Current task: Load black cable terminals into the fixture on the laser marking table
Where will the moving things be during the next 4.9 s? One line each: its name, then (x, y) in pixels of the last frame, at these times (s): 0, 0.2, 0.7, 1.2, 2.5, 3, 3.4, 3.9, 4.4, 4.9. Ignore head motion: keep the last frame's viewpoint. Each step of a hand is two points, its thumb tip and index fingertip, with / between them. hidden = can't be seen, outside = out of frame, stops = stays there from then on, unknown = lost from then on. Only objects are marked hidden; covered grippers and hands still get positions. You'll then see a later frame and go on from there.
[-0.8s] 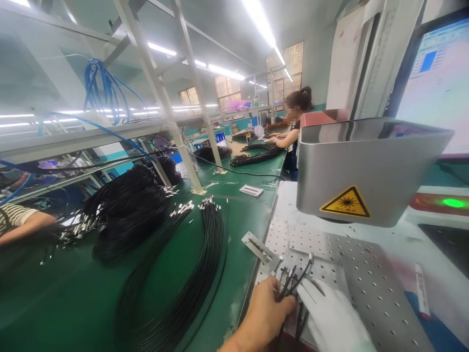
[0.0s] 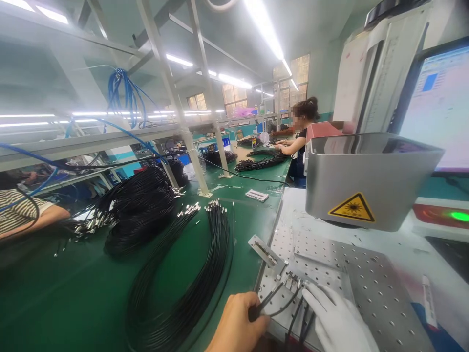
left hand: (262, 322)/(256, 324) (262, 317)/(253, 321) (259, 293)/(248, 308) (273, 295)/(273, 293) (275, 290)/(277, 300) (276, 289)/(284, 290) (278, 293)/(285, 301) (277, 298)/(284, 298) (277, 295)/(280, 288) (277, 301)/(278, 295)
right hand: (324, 313)/(302, 291) (322, 308)/(302, 290) (320, 308)/(298, 285) (317, 307)/(298, 284) (315, 298)/(292, 282) (313, 301)/(292, 282) (312, 301)/(291, 282) (314, 299)/(291, 282) (307, 291)/(288, 279) (309, 291)/(288, 279)

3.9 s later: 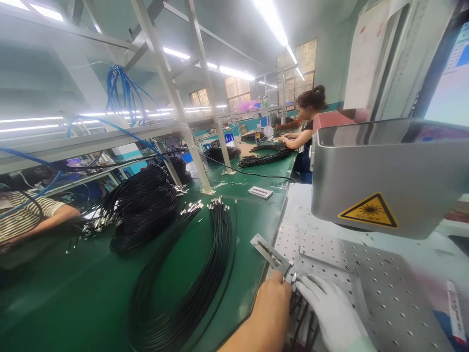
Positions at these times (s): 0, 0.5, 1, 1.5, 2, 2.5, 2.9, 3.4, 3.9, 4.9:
left hand: (280, 301)/(287, 301) (280, 298)/(283, 290) (280, 304)/(281, 298) (282, 299)/(282, 295) (284, 318)/(282, 292) (286, 311)/(287, 300) (283, 314)/(284, 290) (286, 309)/(286, 297) (287, 287)/(285, 300) (284, 295)/(287, 293)
right hand: (320, 302)/(294, 284) (312, 294)/(292, 281) (314, 293)/(291, 280) (311, 270)/(296, 259) (292, 262)/(294, 265) (294, 264)/(294, 265) (300, 262)/(294, 262) (296, 263)/(293, 262) (297, 264)/(294, 261) (299, 266)/(294, 264)

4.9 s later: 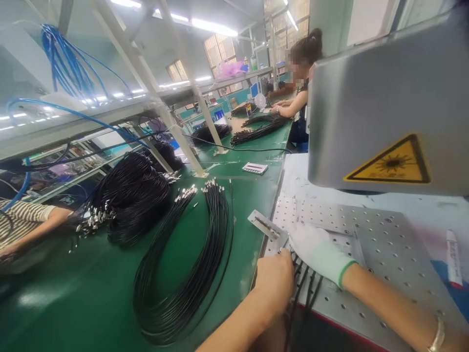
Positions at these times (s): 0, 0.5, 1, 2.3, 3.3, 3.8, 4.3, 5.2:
small bunch of black cables with metal terminals: (303, 284) (306, 280) (301, 280) (301, 276) (300, 278) (300, 273) (302, 276) (301, 277)
right hand: (297, 239)/(292, 237) (302, 242)/(293, 240) (291, 241)/(290, 235) (291, 235)/(290, 235) (295, 237)/(290, 236) (295, 239)/(290, 242) (287, 239)/(288, 228) (293, 235)/(294, 237)

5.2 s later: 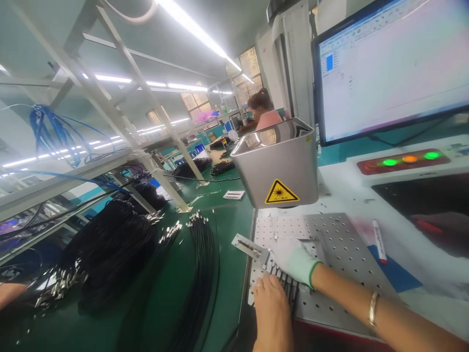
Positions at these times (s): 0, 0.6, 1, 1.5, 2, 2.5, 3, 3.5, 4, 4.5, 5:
small bunch of black cables with metal terminals: (287, 290) (286, 289) (288, 282) (285, 286) (285, 285) (285, 286) (285, 283) (284, 283) (285, 282) (284, 284) (279, 279)
left hand: (268, 287)/(274, 287) (274, 289)/(281, 288) (277, 290)/(278, 277) (278, 292)/(280, 290) (275, 285)/(280, 287) (278, 290)/(283, 288) stops

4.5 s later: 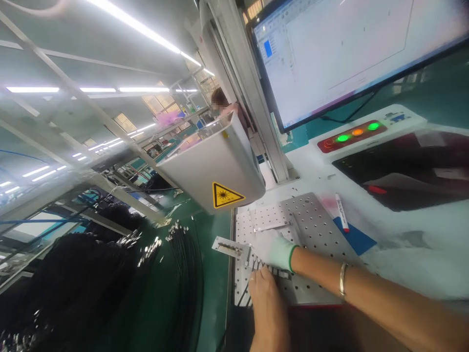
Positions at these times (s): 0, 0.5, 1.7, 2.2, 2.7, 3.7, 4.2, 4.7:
small bunch of black cables with metal terminals: (267, 277) (262, 273) (257, 282) (267, 290) (272, 281) (275, 281) (276, 284) (273, 285)
left hand: (262, 280)/(270, 278) (263, 283)/(269, 278) (274, 286)/(276, 277) (265, 304)/(262, 288) (278, 290)/(270, 270) (271, 287)/(270, 278) (271, 283)/(272, 281) (264, 279)/(270, 277)
right hand: (259, 247)/(256, 247) (256, 248)/(255, 248) (251, 249)/(255, 244) (261, 238)/(266, 245) (266, 240)/(273, 245) (262, 249)/(269, 249) (253, 245)/(256, 238) (250, 240)/(254, 232)

